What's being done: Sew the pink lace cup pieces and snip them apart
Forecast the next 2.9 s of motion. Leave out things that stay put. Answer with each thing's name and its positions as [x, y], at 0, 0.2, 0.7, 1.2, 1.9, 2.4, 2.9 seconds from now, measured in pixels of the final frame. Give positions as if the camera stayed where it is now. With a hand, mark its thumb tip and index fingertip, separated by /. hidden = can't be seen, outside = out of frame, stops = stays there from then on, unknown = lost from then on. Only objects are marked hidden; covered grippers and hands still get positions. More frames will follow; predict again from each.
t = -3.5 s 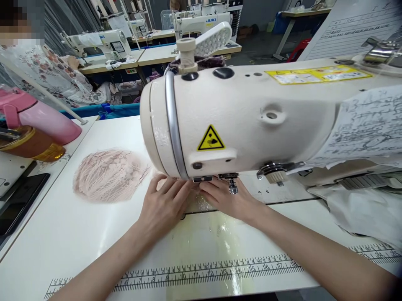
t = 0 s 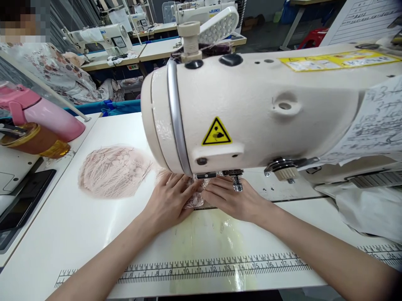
pink lace cup piece: [190, 189] [190, 189] [180, 178] [170, 171] [163, 163] stops
left hand: [193, 200]/[201, 180] [194, 198]/[200, 179] [191, 192]/[194, 192] [188, 189]/[192, 187] [192, 191]/[200, 180] [192, 191]/[201, 179] [196, 194]/[198, 180]
right hand: [216, 188]/[210, 193] [216, 189]/[209, 191] [206, 195]/[201, 198] [210, 191]/[200, 194] [229, 184]/[204, 180] unknown

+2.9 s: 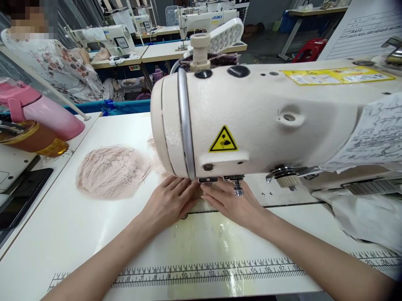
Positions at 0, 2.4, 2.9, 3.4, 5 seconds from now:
pink lace cup piece: [162, 166] hidden [174, 169] [174, 169] hidden
pink lace cup piece: [113, 173] [113, 173] [113, 167] hidden [193, 226]

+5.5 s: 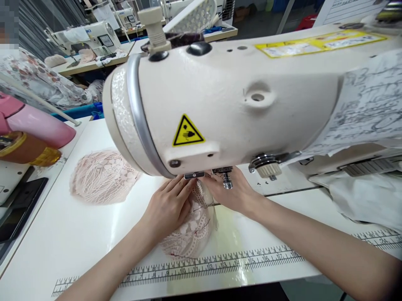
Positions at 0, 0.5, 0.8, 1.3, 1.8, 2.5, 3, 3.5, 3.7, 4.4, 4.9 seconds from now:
pink lace cup piece: [190, 222] [185, 218] [185, 214] [176, 201] [182, 190] [185, 193] [182, 194] [179, 191] [178, 191] [184, 188] [179, 187]
left hand: [189, 197]/[197, 177] [187, 196]/[198, 176] [190, 207]/[202, 194] [173, 261]/[183, 252] [191, 220]/[191, 210] [186, 206]/[190, 209] [188, 207]/[193, 201] [185, 206]/[189, 200] [187, 206]/[191, 199] [191, 203]/[196, 190] [186, 201]/[191, 195]

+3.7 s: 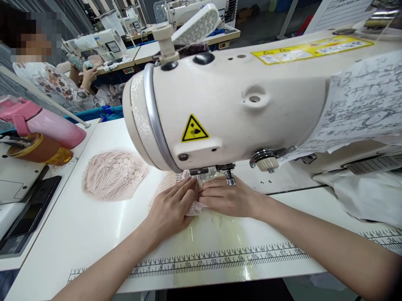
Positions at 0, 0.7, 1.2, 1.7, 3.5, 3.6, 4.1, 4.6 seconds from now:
pink lace cup piece: [182, 191] [187, 187] [181, 187] [181, 183] [181, 184] [181, 184] [177, 182] [178, 181]
left hand: [192, 203]/[196, 196] [196, 200]/[200, 188] [191, 198]/[196, 192] [184, 192]/[192, 187] [191, 195]/[202, 185] [189, 195]/[200, 185] [186, 193]/[195, 184] [182, 192]/[195, 180]
right hand: [204, 198]/[200, 201] [209, 186]/[207, 190] [207, 189]/[201, 194] [202, 193]/[194, 194] [219, 174]/[202, 176] [218, 176]/[202, 177] [209, 182]/[203, 185] [203, 189]/[197, 193]

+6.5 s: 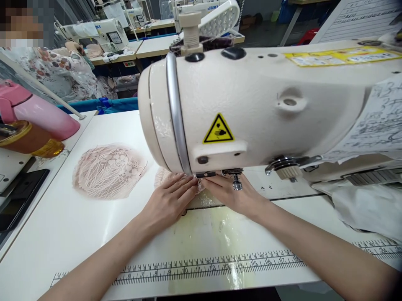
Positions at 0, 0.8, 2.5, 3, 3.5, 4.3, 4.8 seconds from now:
pink lace cup piece: [180, 180] [176, 176] [177, 176] [176, 175] [174, 173] stops
left hand: [190, 195]/[200, 188] [189, 195]/[199, 183] [194, 193]/[202, 179] [190, 192]/[196, 183] [188, 188]/[193, 183] [189, 190]/[198, 180] [190, 189]/[197, 177]
right hand: [222, 184]/[204, 180] [203, 192]/[196, 196] unknown

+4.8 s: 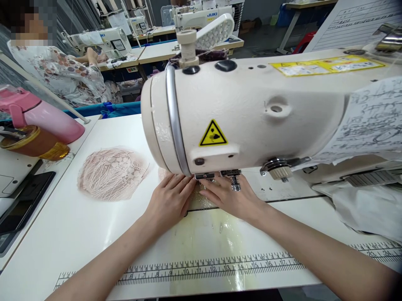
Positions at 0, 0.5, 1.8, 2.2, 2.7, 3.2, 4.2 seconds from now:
pink lace cup piece: [173, 174] [173, 173] [181, 179] stops
pink lace cup piece: [113, 174] [113, 174] [162, 200] [207, 252] [223, 297] [198, 244] [189, 222]
left hand: [191, 190]/[198, 179] [190, 190]/[196, 177] [141, 202]/[158, 197] [201, 234]/[207, 228] [214, 283]/[211, 283] [193, 198]/[193, 201] [200, 204]/[207, 188]

